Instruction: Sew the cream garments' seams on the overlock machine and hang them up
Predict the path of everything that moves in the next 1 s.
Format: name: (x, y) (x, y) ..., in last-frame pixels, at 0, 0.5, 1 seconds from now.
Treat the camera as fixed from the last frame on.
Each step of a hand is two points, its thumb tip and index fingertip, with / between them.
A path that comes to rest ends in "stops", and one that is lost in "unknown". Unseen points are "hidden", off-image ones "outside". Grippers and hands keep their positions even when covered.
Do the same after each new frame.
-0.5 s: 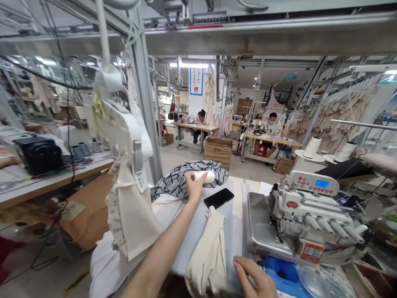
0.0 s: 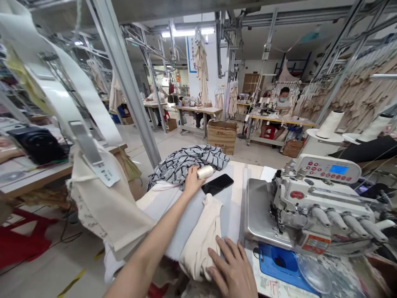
cream garment: (203, 236) (202, 251) (225, 292)
left hand: (205, 173)/(201, 165) (221, 204)/(216, 204) (253, 233)/(244, 232)
right hand: (212, 267)/(207, 251) (218, 259)/(214, 251) (214, 252)/(207, 258)

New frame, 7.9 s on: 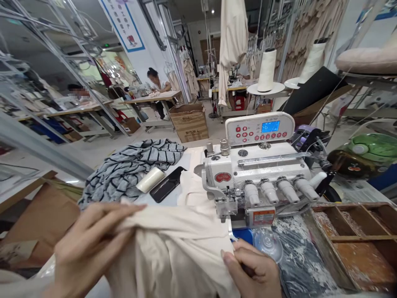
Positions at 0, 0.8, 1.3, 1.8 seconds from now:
cream garment: (177, 248) (177, 236) (177, 229) (184, 253)
left hand: (141, 225)/(150, 212) (212, 230)/(215, 236) (214, 244)/(228, 234) (147, 250)/(152, 241)
right hand: (226, 250)/(242, 284) (225, 255)/(222, 279) (228, 254)/(226, 283) (219, 260)/(216, 286)

